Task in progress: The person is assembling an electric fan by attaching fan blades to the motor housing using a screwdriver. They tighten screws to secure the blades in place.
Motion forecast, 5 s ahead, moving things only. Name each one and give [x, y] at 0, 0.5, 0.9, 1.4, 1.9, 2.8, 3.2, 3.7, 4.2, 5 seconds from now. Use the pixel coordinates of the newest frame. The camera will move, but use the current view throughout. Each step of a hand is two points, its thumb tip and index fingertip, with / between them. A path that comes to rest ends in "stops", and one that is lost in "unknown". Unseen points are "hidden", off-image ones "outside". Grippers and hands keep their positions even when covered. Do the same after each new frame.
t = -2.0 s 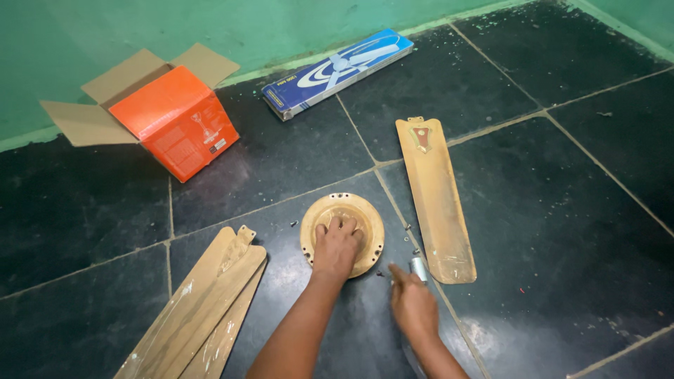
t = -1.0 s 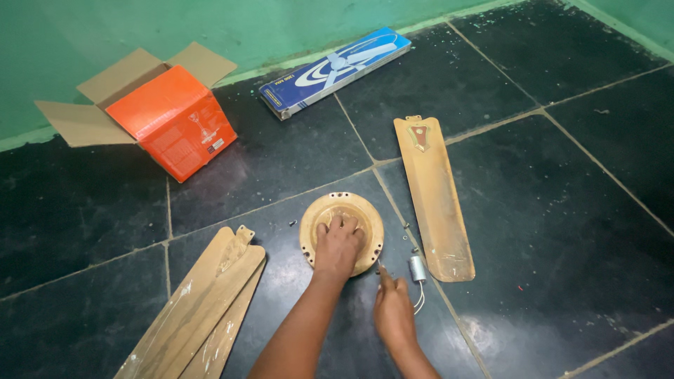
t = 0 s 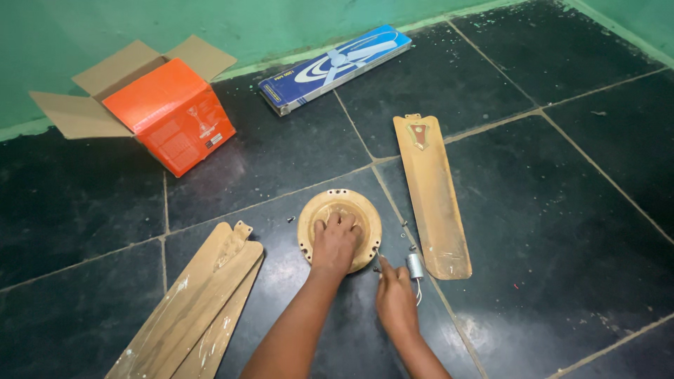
yellow-handled screwdriver: [382, 263] [383, 264] [384, 265] [385, 269] [386, 263] [384, 259] [416, 254] [438, 299] [415, 313] [417, 293]
left hand: [351, 240]/[356, 234] [353, 240]/[356, 235] [354, 238]/[357, 234] [352, 238]/[356, 233] [352, 239]/[356, 235] [352, 237]/[356, 233] [350, 239]/[355, 231] [346, 248]/[360, 227] [311, 255]/[308, 236] [302, 276]/[284, 243]
right hand: [382, 278]/[382, 258] [383, 279]/[383, 260] [383, 281]/[383, 261] [387, 283]/[385, 264] [389, 274]/[387, 258] [385, 269]/[379, 255] [418, 262]/[410, 249] [432, 307]/[430, 284] [414, 314]/[406, 292] [416, 300]/[411, 281]

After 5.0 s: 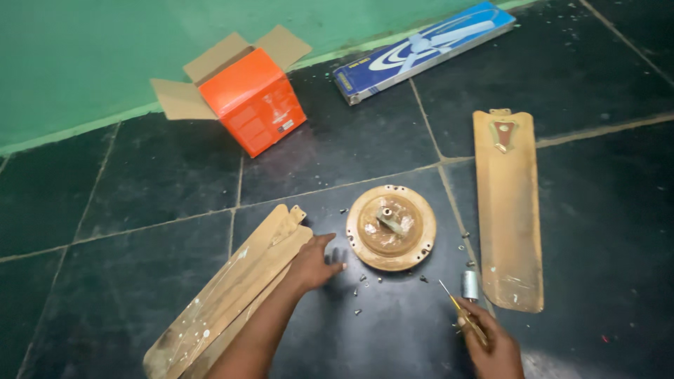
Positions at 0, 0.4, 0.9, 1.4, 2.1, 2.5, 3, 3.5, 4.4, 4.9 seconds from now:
yellow-handled screwdriver: [467, 316] [477, 309] [492, 321] [494, 325] [494, 324] [499, 325] [475, 337] [417, 297] [421, 289] [419, 288]
left hand: [344, 268]/[333, 232] [380, 225]/[386, 198] [398, 205]/[380, 207] [395, 206]/[388, 201] [390, 214]/[389, 211] [390, 216]/[394, 211] [390, 230]/[390, 213] [384, 247]/[392, 217] [380, 257]/[397, 209] [379, 254]/[397, 214]
right hand: [463, 323]/[462, 300] [485, 333]/[482, 298] [504, 342]/[501, 310] [505, 348]/[498, 312] [506, 348]/[498, 313] [508, 346]/[501, 314] [470, 346]/[465, 321] [417, 304]/[416, 284] [423, 298]/[420, 281] [423, 299]/[416, 285]

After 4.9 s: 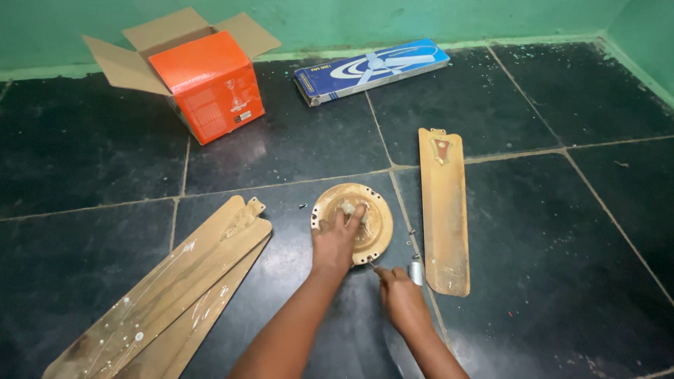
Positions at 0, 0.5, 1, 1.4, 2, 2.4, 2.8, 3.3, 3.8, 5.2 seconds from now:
yellow-handled screwdriver: [379, 272] [393, 277] [385, 273] [384, 270] [386, 264] stops
left hand: [341, 243]/[361, 204] [358, 262]/[354, 197] [357, 261]/[353, 198] [358, 261]/[352, 197] [359, 261]/[353, 198] [360, 262]/[353, 198] [359, 263]/[352, 199] [353, 254]/[353, 198] [353, 256]/[353, 198] [352, 249]/[353, 197]
right hand: [384, 281]/[377, 270] [395, 283]/[392, 268] [387, 278]/[384, 263] stops

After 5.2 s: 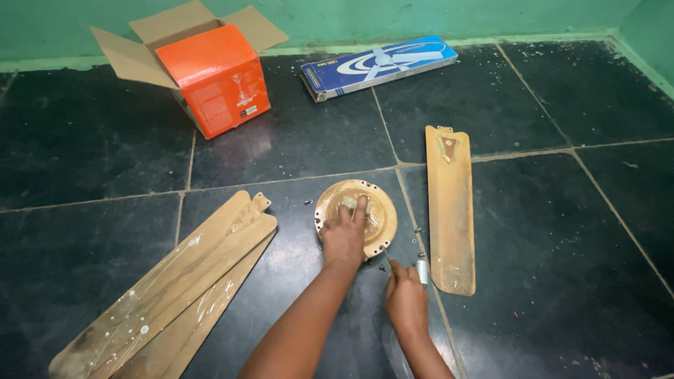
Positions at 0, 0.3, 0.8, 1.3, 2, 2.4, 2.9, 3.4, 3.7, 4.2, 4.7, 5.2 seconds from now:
yellow-handled screwdriver: [391, 263] [390, 261] [390, 266] [411, 265] [426, 262] [426, 261] [420, 259] [413, 258] [420, 258] [403, 269] [400, 268] [397, 268]
left hand: [356, 246]/[360, 194] [355, 241]/[361, 196] [350, 234]/[367, 200] [343, 221]/[364, 191] [357, 216]/[367, 185] [373, 211]/[360, 197] [361, 200]/[360, 201] [371, 197]/[363, 195] [370, 202]/[367, 195] [379, 211]/[368, 200] [374, 211]/[368, 204] [371, 210]/[367, 203]
right hand: [393, 275]/[392, 260] [391, 270]/[390, 257] [392, 273]/[385, 261] [408, 271]/[402, 259] [420, 264]/[419, 251] [418, 264]/[418, 248] [416, 264]/[415, 248] [406, 260]/[407, 246] [415, 260]/[417, 246] [401, 274]/[400, 260] [397, 271]/[395, 256] [395, 271]/[392, 258]

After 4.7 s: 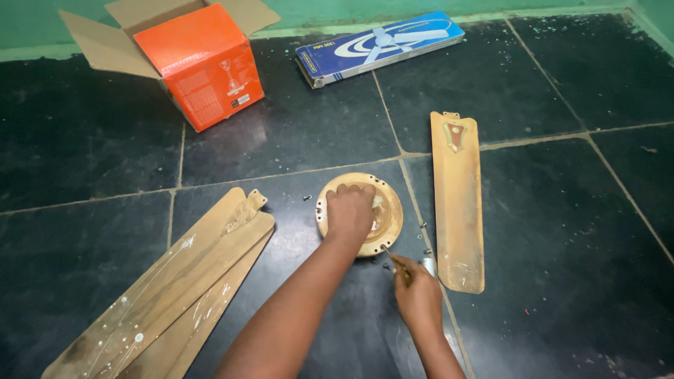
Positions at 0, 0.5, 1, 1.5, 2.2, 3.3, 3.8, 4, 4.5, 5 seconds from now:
yellow-handled screwdriver: [400, 267] [397, 267] [399, 276] [385, 272] [386, 270] [397, 272] [388, 267] [382, 266] [387, 266] [381, 267]
left hand: [373, 206]/[366, 199] [370, 206]/[365, 198] [371, 210]/[365, 199] [363, 203]/[362, 199] stops
right hand: [397, 270]/[396, 254] [396, 271]/[393, 257] [398, 282]/[390, 267] [384, 276]/[380, 261] [387, 278]/[380, 263] [399, 277]/[393, 260] [392, 273]/[384, 261] [386, 272]/[379, 260] [389, 272]/[385, 258] [382, 273]/[375, 260]

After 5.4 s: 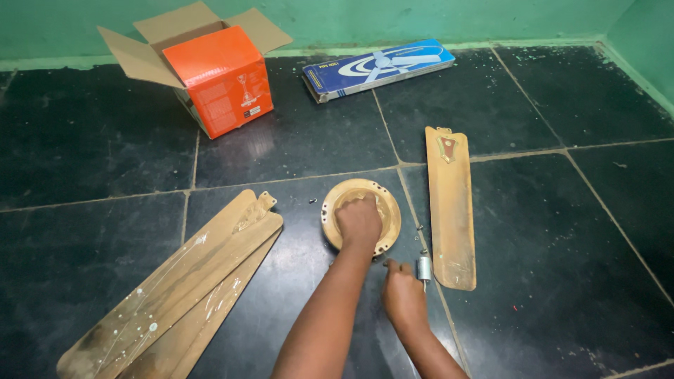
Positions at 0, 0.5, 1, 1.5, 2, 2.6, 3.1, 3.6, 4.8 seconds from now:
yellow-handled screwdriver: [391, 264] [409, 270] [410, 279] [423, 275] [461, 288] [478, 296] [485, 294] [441, 293] [446, 291]
left hand: [368, 208]/[367, 206] [368, 209]/[368, 207] [369, 207]/[367, 203] [370, 207]/[365, 199] [383, 224]/[380, 209] [440, 277]/[436, 254] [422, 304]/[424, 290] [320, 278]/[318, 273] [381, 276]/[379, 271]
right hand: [394, 276]/[391, 265] [412, 270]/[408, 260] [412, 281]/[411, 270] [421, 281]/[420, 263] [457, 293]/[461, 272] [474, 298]/[480, 278] [482, 295]/[487, 273] [436, 302]/[436, 281] [442, 295]/[442, 274]

